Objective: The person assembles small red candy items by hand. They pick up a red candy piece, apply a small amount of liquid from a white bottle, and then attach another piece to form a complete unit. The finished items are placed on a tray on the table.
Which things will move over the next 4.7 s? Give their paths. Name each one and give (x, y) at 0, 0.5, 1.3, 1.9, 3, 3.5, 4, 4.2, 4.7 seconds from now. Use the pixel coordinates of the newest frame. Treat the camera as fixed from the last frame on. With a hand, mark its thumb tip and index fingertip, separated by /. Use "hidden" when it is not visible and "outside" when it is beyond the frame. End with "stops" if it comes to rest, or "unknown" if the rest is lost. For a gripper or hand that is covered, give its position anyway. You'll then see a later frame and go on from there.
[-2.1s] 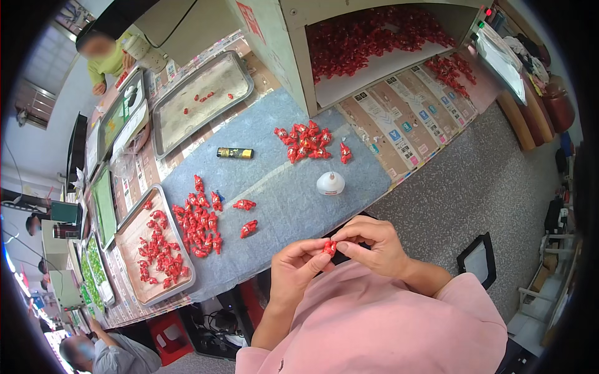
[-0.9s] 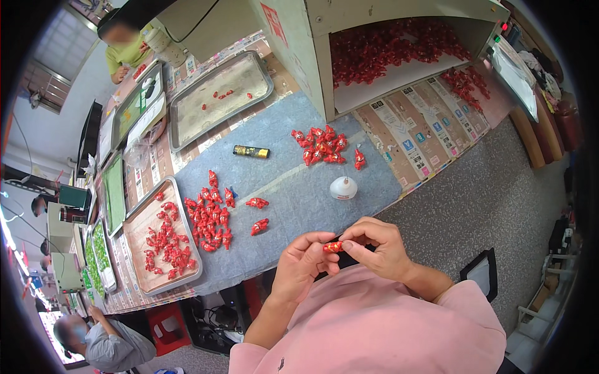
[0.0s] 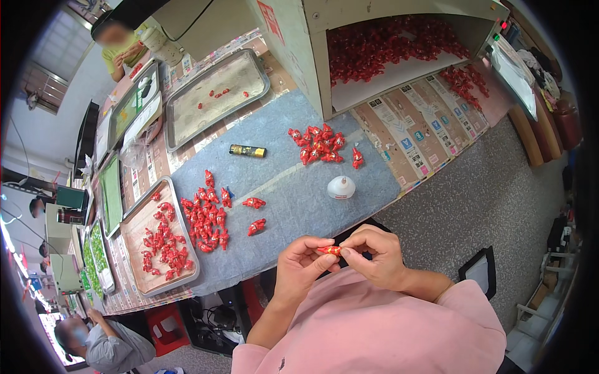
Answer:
red candy-shaped piece with gold markings: (329, 250) (328, 251) (330, 252) (325, 251) (328, 256) (328, 256) (324, 249) (289, 227) (217, 157)

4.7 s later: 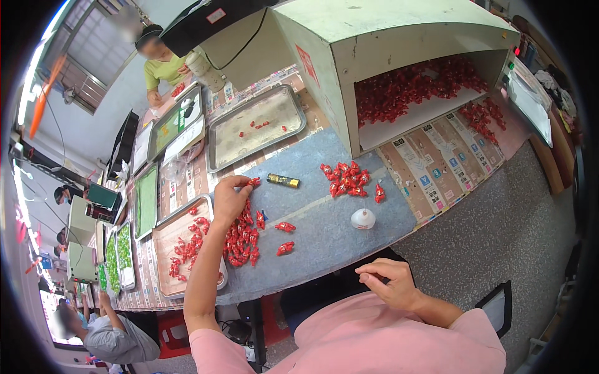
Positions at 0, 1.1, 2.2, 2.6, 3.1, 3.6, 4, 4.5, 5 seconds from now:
red candy-shaped piece with gold markings: (254, 182) (253, 185) (327, 277) stops
tiny red end piece: hidden hidden (336, 278) (340, 269) (341, 246) stops
left hand: (249, 189)/(249, 181) (255, 191)/(257, 178) (329, 284)/(328, 272) (323, 283)/(328, 273) (317, 280)/(321, 270) (318, 280)/(322, 271) (318, 278)/(323, 271) (316, 283)/(320, 271) (317, 284)/(322, 272)
right hand: (363, 277)/(360, 270) (358, 281)/(354, 274) (341, 280)/(340, 271) (346, 271)/(345, 264) (350, 250)/(350, 244) (377, 239)/(378, 233) (365, 237)/(380, 211) (407, 169)/(406, 158) (379, 120)/(370, 118)

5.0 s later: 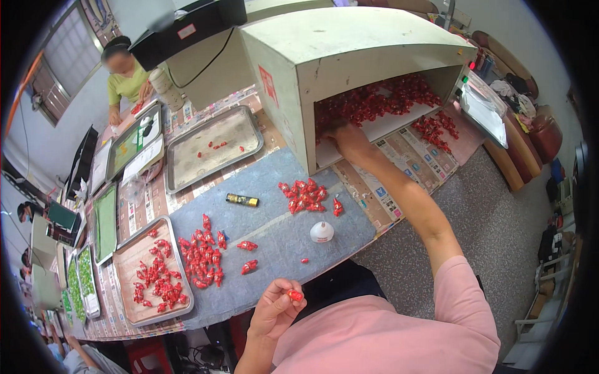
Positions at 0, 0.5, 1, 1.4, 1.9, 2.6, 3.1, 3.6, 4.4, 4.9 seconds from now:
red candy-shaped piece with gold markings: (296, 295) (295, 294) (314, 293) (317, 293) (320, 295) (321, 298) (323, 296) (251, 246) (234, 230) (234, 230)
tiny red end piece: hidden (348, 153) (328, 286) (327, 293) (328, 295) (327, 297) (330, 296) hidden hidden hidden
left hand: (286, 299)/(289, 287) (289, 297)/(291, 286) (310, 297)/(312, 285) (315, 297)/(317, 287) (319, 299)/(320, 288) (319, 303)/(321, 290) (317, 304)/(316, 296) (247, 255)/(244, 248) (230, 226)/(230, 220) (286, 210)/(284, 202)
right hand: (333, 138)/(325, 137) (352, 157)/(346, 152) (333, 290)/(330, 282) (332, 297)/(329, 289) (336, 298)/(331, 291) (335, 300)/(331, 294) (334, 303)/(330, 288) (339, 294)/(336, 285) (345, 281)/(342, 274) (321, 247)/(324, 221)

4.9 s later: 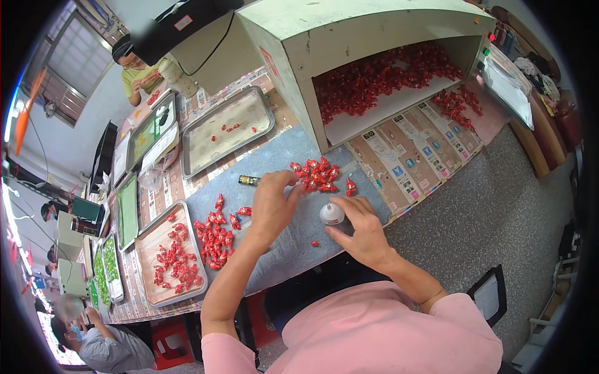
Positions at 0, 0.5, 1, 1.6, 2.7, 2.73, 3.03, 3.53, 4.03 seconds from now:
white squeeze bottle: (332, 214) (366, 222) (370, 256) (371, 259) (366, 263) (366, 263) (366, 264) (363, 268) hidden
red candy-shaped piece with gold markings: hidden (300, 200) (316, 261) (321, 260) (317, 262) stops
left hand: (299, 190)/(296, 182) (302, 209)/(299, 198) (312, 268)/(309, 255) (315, 268)/(311, 258) (320, 269)/(313, 257) stops
right hand: (334, 229)/(335, 202) (360, 233)/(361, 207) (356, 271)/(370, 246) (358, 276)/(372, 249) (353, 278)/(366, 253) (353, 277)/(366, 253) (354, 278)/(367, 254) (352, 281)/(364, 257) unknown

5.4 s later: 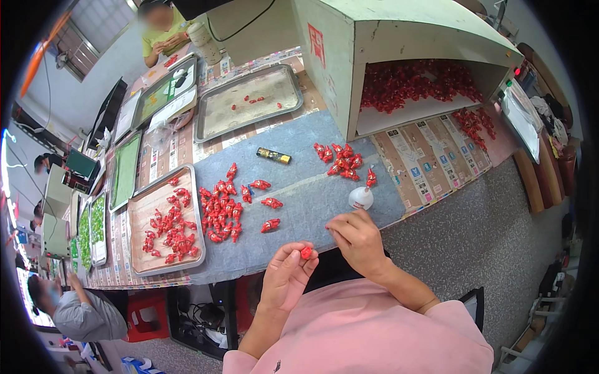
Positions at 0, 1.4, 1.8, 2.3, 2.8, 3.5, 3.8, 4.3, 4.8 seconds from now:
white squeeze bottle: (360, 198) (360, 198) (360, 198) (360, 198) (360, 198) (360, 198) (360, 198) (360, 200) (398, 213)
tiny red end piece: (328, 227) (338, 263) (337, 265) (336, 266) (338, 260) hidden hidden hidden hidden
red candy-shaped piece with gold markings: (306, 253) (330, 263) (331, 265) (331, 266) (331, 262) (261, 242) stops
left hand: (297, 257)/(298, 246) (328, 270)/(327, 257) (329, 272)/(328, 259) (330, 275)/(326, 261) (327, 271)/(320, 262) (260, 250)/(254, 242) (254, 252)/(248, 242) (311, 218)/(313, 207) (332, 171)/(344, 159)
right hand: (336, 233)/(333, 225) (340, 263)/(338, 258) (340, 265)/(340, 261) (340, 268)/(341, 264) (346, 267)/(346, 253) (355, 258)/(353, 251) (369, 242)/(367, 237) (350, 213)/(358, 189) (385, 221)/(394, 198)

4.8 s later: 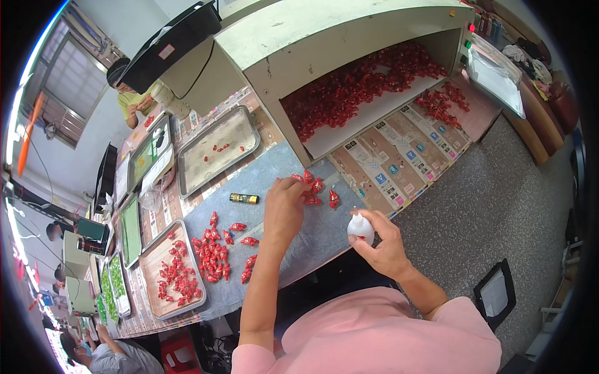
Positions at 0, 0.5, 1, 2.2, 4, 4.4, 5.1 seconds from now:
white squeeze bottle: (360, 229) (356, 242) (361, 261) (359, 268) (364, 190) stops
red candy-shaped piece with gold markings: hidden (295, 241) (306, 261) (312, 262) (308, 263) stops
left hand: (299, 199)/(307, 185) (301, 248)/(292, 233) (314, 266)/(306, 252) (320, 269)/(312, 253) (312, 270)/(307, 253) (309, 268)/(305, 250) (303, 267)/(303, 251)
right hand: (354, 238)/(357, 213) (350, 256)/(351, 221) (348, 277)/(363, 251) (352, 278)/(358, 257) (361, 199)/(367, 182) (369, 189)/(369, 169) (364, 116)/(360, 111)

